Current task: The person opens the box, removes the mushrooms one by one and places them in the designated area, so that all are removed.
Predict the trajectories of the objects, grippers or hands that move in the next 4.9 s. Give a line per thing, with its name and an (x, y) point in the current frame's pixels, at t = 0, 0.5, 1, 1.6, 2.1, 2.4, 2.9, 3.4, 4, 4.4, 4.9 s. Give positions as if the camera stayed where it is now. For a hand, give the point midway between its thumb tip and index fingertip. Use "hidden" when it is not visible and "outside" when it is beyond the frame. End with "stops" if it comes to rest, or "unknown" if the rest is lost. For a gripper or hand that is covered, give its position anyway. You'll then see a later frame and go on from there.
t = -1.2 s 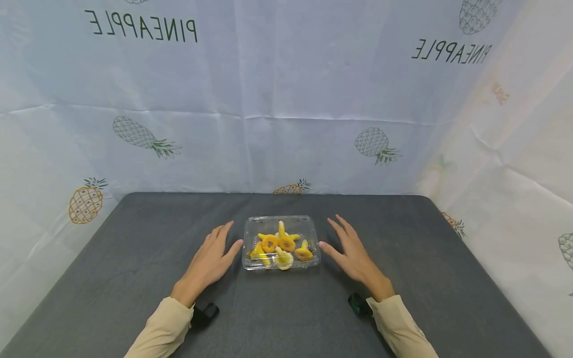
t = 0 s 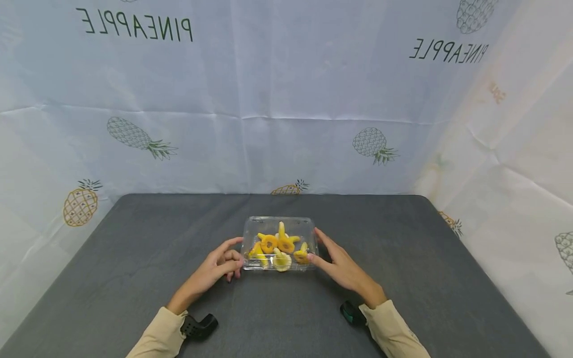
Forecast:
left hand: (241, 251) (242, 267) (243, 269) (242, 270) (238, 254) (241, 246) (246, 247) stops

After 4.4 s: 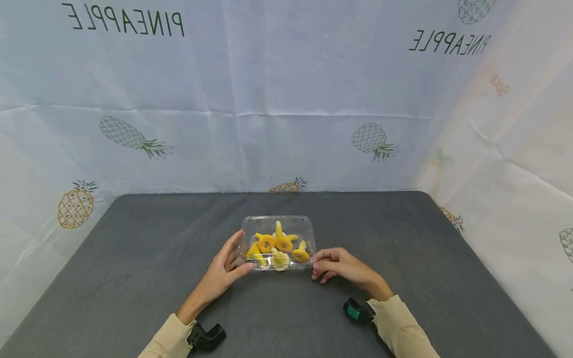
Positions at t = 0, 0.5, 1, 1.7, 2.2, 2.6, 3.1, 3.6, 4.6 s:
right hand: (313, 270) (313, 267) (313, 268) (315, 266) (314, 267) (313, 272) (312, 271) (312, 249) (311, 242)

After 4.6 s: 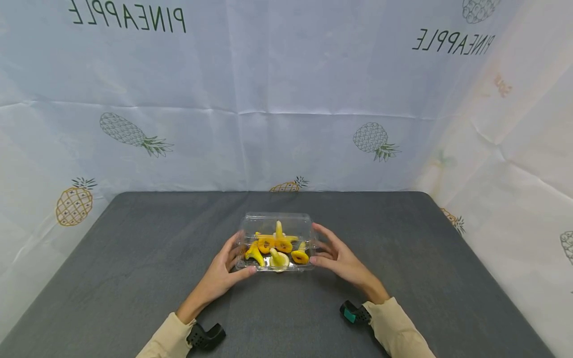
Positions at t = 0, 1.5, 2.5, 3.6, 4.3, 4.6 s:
right hand: (311, 242) (309, 212) (301, 223) (272, 249) stops

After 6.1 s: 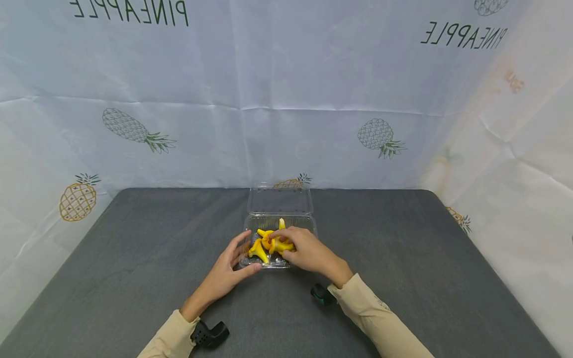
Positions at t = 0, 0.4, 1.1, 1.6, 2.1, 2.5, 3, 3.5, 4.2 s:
yellow mushroom with orange cap: (280, 246) (282, 244) (279, 240) (285, 240) (300, 238) (316, 228) (331, 224) (339, 225) (355, 225)
right hand: (276, 247) (271, 249) (276, 242) (283, 241) (298, 239) (315, 230) (332, 226) (342, 227) (358, 226)

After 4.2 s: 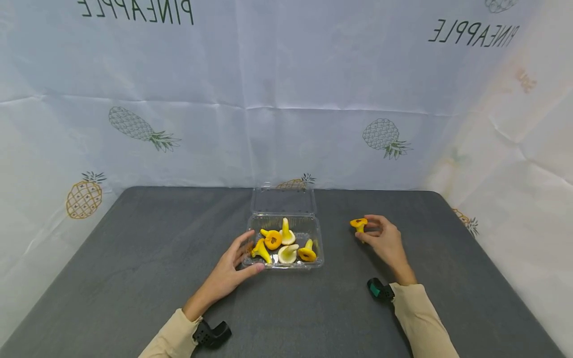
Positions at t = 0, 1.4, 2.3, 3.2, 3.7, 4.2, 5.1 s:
right hand: (363, 227) (373, 227) (372, 222) (346, 228) (332, 234) (316, 240) (297, 251)

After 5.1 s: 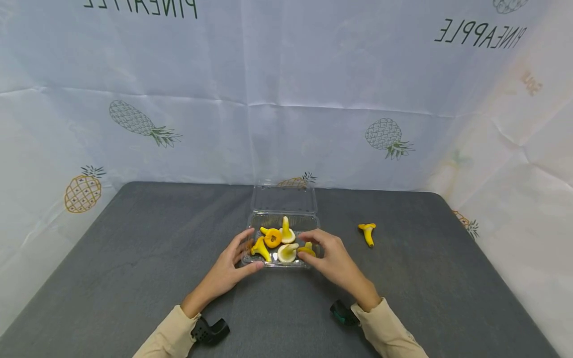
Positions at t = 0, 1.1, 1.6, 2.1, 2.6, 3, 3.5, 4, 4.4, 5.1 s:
right hand: (297, 250) (288, 253) (278, 254) (281, 254) (281, 249) (277, 249) (277, 249) (276, 248) (272, 255) (278, 249)

